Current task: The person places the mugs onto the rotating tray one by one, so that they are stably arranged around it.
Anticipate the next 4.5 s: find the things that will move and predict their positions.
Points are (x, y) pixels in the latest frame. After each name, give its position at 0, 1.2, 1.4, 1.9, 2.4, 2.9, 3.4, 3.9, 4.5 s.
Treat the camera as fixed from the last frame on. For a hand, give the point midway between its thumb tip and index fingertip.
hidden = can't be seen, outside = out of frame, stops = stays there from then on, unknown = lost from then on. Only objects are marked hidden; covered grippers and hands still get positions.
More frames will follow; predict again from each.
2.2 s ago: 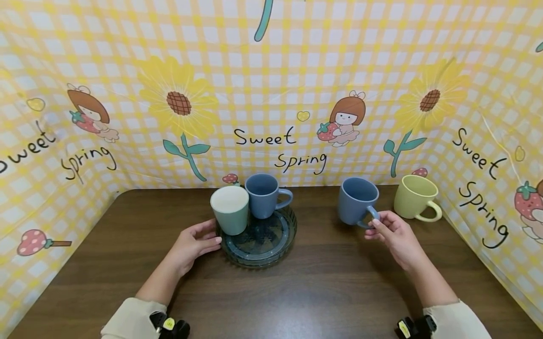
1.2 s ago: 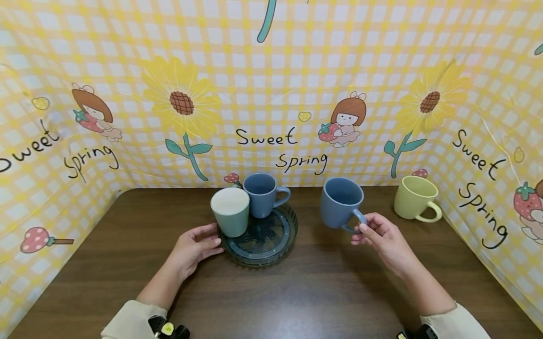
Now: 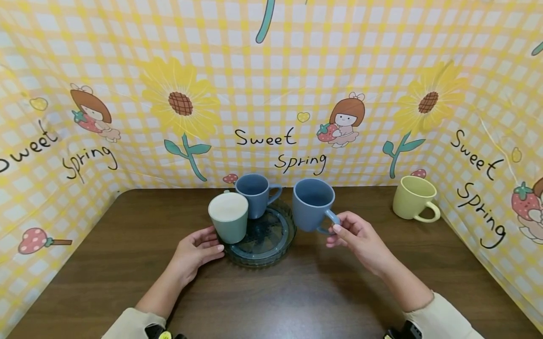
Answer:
blue mug: (312, 204) (291, 204) (289, 203) (284, 200) (281, 205) (279, 204) (278, 202) (275, 199) (271, 197)
right hand: (322, 226) (298, 220) (295, 219) (290, 216) (287, 218) (287, 219) (288, 214) (288, 208) (294, 206)

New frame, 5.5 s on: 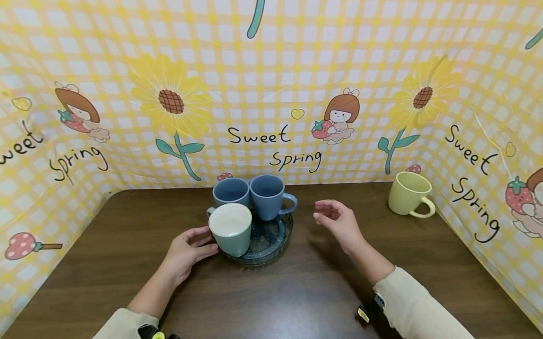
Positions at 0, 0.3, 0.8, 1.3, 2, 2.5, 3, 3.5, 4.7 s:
right hand: (305, 209) (314, 210) (327, 213) (344, 216) (375, 216) (392, 213) (406, 212) (413, 208) (411, 206)

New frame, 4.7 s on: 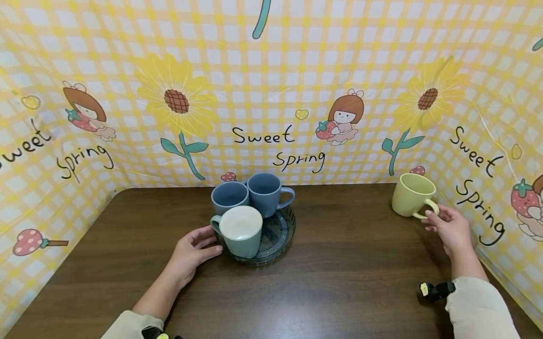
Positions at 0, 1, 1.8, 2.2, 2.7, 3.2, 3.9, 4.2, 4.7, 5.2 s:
yellow-green mug: (413, 195) (404, 197) (390, 193) (380, 194) (370, 197) (361, 197) (342, 196) (332, 198) (321, 199) (310, 199)
right hand: (415, 207) (404, 212) (393, 210) (386, 211) (378, 214) (370, 215) (353, 214) (345, 215) (334, 216) (324, 215)

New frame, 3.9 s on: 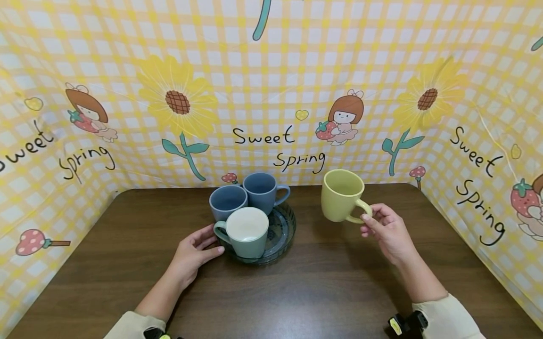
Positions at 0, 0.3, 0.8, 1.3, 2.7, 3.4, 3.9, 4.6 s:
yellow-green mug: (342, 196) (332, 198) (321, 199) (310, 199) (282, 200) (280, 204) stops
right hand: (353, 214) (345, 215) (334, 216) (324, 215) (291, 218) (282, 228) (283, 229) (297, 225)

